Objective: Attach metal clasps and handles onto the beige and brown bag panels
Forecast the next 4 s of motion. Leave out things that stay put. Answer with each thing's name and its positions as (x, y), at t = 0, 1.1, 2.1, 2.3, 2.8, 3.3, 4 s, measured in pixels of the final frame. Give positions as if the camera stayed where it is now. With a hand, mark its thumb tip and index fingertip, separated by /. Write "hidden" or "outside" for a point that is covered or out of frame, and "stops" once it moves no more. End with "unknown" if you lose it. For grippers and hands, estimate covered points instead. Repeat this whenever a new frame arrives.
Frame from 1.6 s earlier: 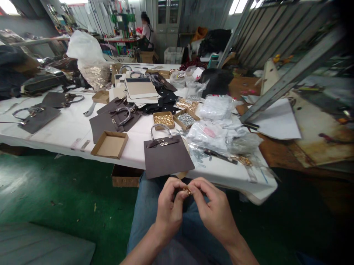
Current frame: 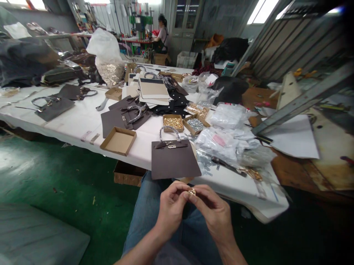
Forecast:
brown and beige bag panel with handle: (174, 158) (172, 158) (174, 160) (177, 162) (177, 165) (176, 168) (175, 168)
gold metal clasp: (192, 192) hidden (184, 141) (183, 143) (179, 142) (180, 151) (177, 150)
left hand: (190, 192)/(191, 191) (166, 145)/(169, 135) (158, 142)/(158, 135) (159, 145)/(162, 143) (161, 147)/(164, 148) (162, 148)/(163, 150) (162, 149)/(164, 151)
right hand: (191, 196)/(191, 193) (183, 151)/(183, 148) (186, 137)/(189, 139) (183, 140)/(186, 140) (179, 143)/(179, 141) (180, 152)/(179, 150) (179, 152)/(174, 149)

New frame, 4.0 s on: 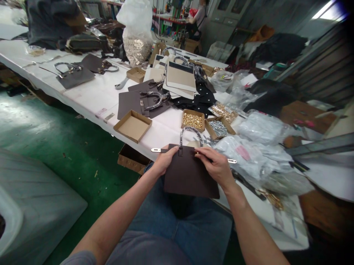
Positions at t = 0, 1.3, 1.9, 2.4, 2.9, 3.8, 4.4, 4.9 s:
gold metal clasp: (197, 152) (190, 153) stops
right hand: (199, 155)/(194, 150) (191, 156)/(188, 159) (194, 159)/(187, 159) (194, 159)/(187, 159) (194, 159)/(190, 160) (192, 159)/(190, 160) (191, 159)/(190, 161) (195, 159)/(191, 160)

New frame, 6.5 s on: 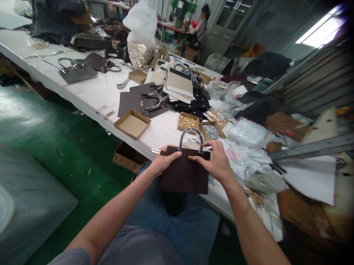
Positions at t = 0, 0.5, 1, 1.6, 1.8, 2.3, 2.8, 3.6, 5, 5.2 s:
brown and beige bag panel with handle: (185, 172) (186, 178) (191, 183) (194, 189) (198, 182) (196, 177) (205, 181) (198, 180) (219, 178) (229, 205)
gold metal clasp: (191, 158) (194, 170) (193, 178) hidden hidden hidden hidden hidden (213, 177) (225, 179)
left hand: (182, 153)/(180, 151) (188, 165)/(183, 160) (187, 172)/(177, 165) (181, 183)/(183, 179) (177, 199)/(194, 186) (185, 192)/(194, 190) (195, 204)/(202, 198) (191, 190)/(195, 192) (213, 190)/(212, 190) (231, 203)/(232, 198)
right hand: (194, 156)/(200, 144) (196, 171)/(201, 166) (197, 175)/(195, 172) (209, 190)/(202, 185) (217, 194)/(209, 187) (216, 207)/(204, 195) (228, 220)/(207, 203) (216, 195)/(204, 187) (200, 197)/(211, 185) (221, 210)/(225, 196)

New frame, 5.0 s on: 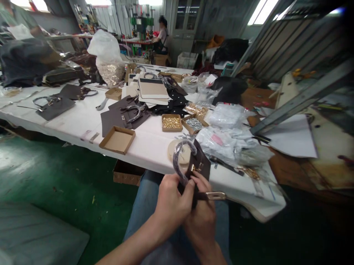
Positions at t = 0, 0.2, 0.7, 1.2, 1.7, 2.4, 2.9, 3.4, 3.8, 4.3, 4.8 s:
brown and beige bag panel with handle: (197, 168) (207, 190) (213, 224) (227, 238) (200, 232) (194, 223) (189, 212) (185, 160) (185, 162) (181, 161) (182, 163)
gold metal clasp: (193, 169) (204, 166) (203, 239) (211, 247) (200, 229) (194, 215) hidden hidden hidden hidden hidden
left hand: (194, 181)/(195, 181) (201, 188)/(207, 183) (150, 187)/(169, 204) outside/(189, 252) (163, 258)/(196, 236) (183, 221)/(187, 224) (177, 199)/(176, 200) (175, 146)/(168, 148) (173, 148)/(165, 148) (171, 148)/(165, 142) (172, 148)/(167, 145)
right hand: (186, 191)/(192, 177) (207, 197)/(206, 182) outside/(227, 247) outside/(233, 250) (219, 225)/(211, 216) (210, 215)/(197, 189) (197, 190)/(193, 177) (187, 145)/(188, 138) (186, 147)/(189, 138) (184, 149)/(189, 144) (182, 146)/(192, 134)

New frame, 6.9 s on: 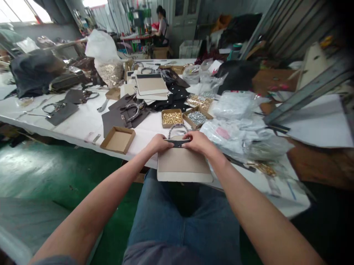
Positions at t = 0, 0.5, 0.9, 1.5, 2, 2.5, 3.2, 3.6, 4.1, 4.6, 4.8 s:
left hand: (173, 146)/(168, 145) (175, 145)/(170, 143) (179, 145)/(173, 143) (178, 145)/(173, 143) (180, 145)/(174, 144) (177, 145)/(172, 145) (177, 145)/(172, 145) (177, 144)/(172, 144) (178, 143)/(172, 144) (183, 144)/(175, 144) (182, 144)/(174, 144)
right hand: (184, 145)/(183, 140) (186, 146)/(185, 141) (186, 146)/(185, 140) (187, 146)/(186, 139) (194, 144)/(193, 140) (237, 153)/(231, 153) (240, 131)/(243, 124) (232, 135)/(226, 135) (283, 125)/(292, 122) (281, 142)/(270, 138) (282, 143)/(271, 143)

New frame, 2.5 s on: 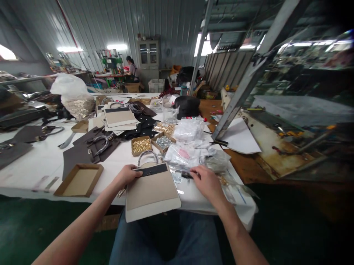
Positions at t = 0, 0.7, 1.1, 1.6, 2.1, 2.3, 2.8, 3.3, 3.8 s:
small metal backing plate: hidden hidden hidden hidden hidden hidden (211, 157) (223, 149) (189, 153)
right hand: (193, 172)/(189, 172) (192, 152)/(192, 146) (189, 156)/(185, 156) (216, 144)/(222, 141) (220, 157)/(213, 154) (221, 157)/(216, 158) (219, 155)/(218, 157) (224, 149)/(219, 152) (188, 149)/(192, 153)

